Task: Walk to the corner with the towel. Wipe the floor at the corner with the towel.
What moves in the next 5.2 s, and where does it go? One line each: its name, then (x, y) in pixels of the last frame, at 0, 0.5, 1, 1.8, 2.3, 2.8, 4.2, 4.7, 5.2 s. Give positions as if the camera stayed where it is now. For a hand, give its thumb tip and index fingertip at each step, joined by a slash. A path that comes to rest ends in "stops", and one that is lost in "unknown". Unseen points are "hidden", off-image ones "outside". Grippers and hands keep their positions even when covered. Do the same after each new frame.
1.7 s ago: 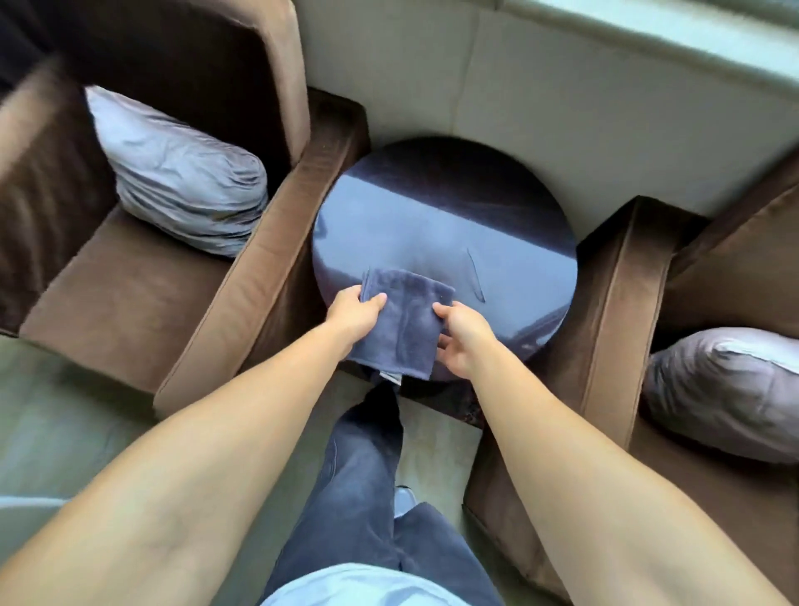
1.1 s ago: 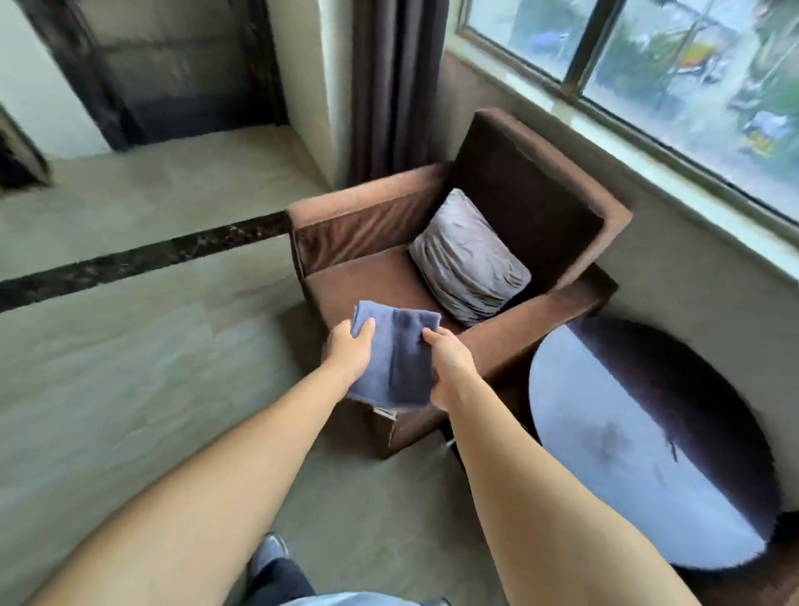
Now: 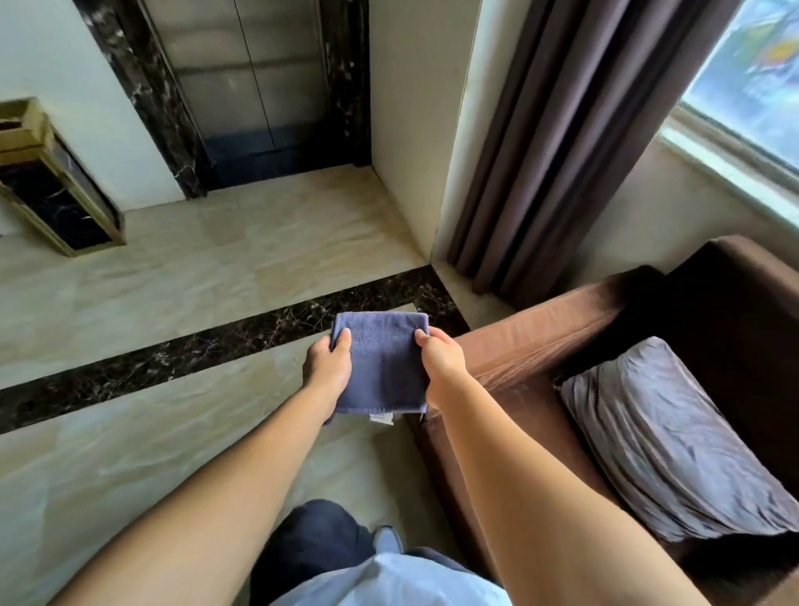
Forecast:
folded blue-gray towel: (381, 362) (386, 214) (422, 205) (426, 274) (412, 267) (412, 267) (379, 199) (377, 200) (371, 186)
left hand: (344, 329)/(349, 347) (367, 191)/(366, 205) (409, 189)/(406, 201) (418, 271)/(417, 265) (389, 264)/(383, 255) (388, 262)/(382, 255) (366, 207)/(359, 201) (364, 209)/(358, 205) (367, 212)/(360, 208)
right hand: (415, 339)/(406, 335) (412, 204)/(405, 200) (439, 198)/(436, 197) (424, 277)/(432, 271) (402, 272)/(403, 264) (401, 271)/(405, 266) (371, 202)/(372, 195) (372, 202)/(372, 199) (366, 191)/(364, 185)

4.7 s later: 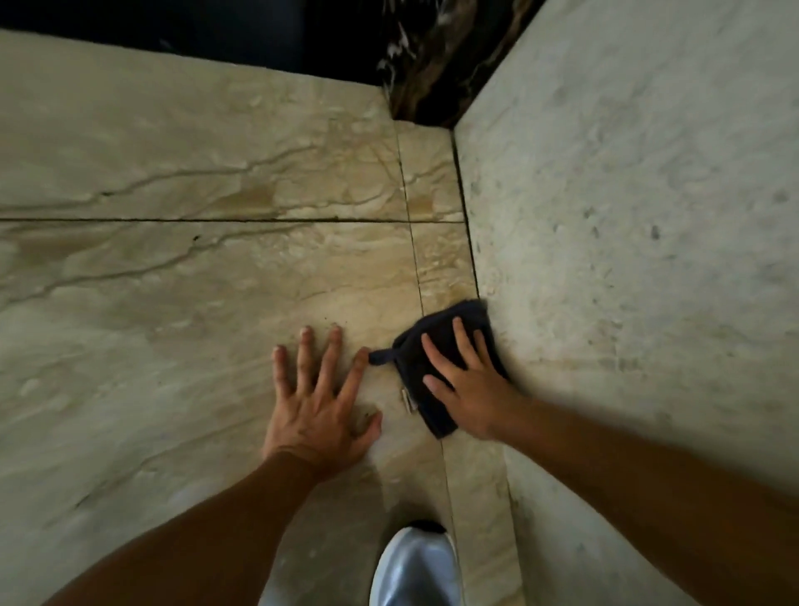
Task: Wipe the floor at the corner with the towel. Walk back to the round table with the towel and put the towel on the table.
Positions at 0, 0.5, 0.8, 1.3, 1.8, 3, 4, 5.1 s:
folded blue-gray towel: (447, 365) (437, 262) (401, 183) (314, 59) outside (341, 155) hidden hidden
left hand: (378, 417)/(356, 352) (381, 416)/(359, 359) (319, 235)/(278, 177) (264, 117)/(204, 64) (259, 118)/(206, 75) (260, 122)/(203, 74) unknown
right hand: (423, 378)/(423, 335) (408, 280)/(409, 238) (375, 193)/(373, 152) (287, 69)/(285, 27) outside (309, 153)/(313, 114) unknown

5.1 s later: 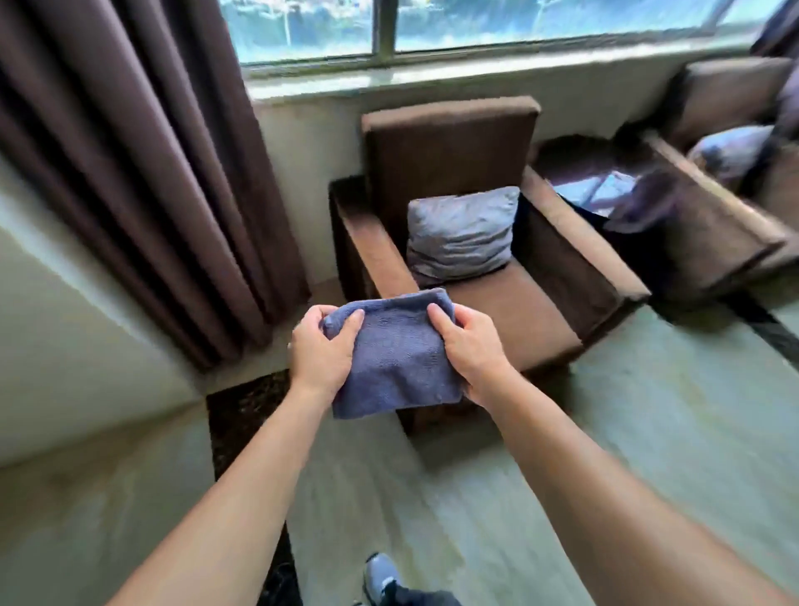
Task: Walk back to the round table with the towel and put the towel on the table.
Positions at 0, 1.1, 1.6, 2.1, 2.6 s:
folded blue-gray towel: (392, 354) (785, 264) (781, 194) (709, 170) (632, 184)
left hand: (361, 312)/(348, 320) (773, 222)/(763, 234) (768, 165)/(762, 176) (693, 157)/(686, 163) (625, 181)/(608, 180)
right hand: (429, 309)/(423, 330) outside outside/(793, 197) (720, 160)/(721, 170) (646, 180)/(636, 180)

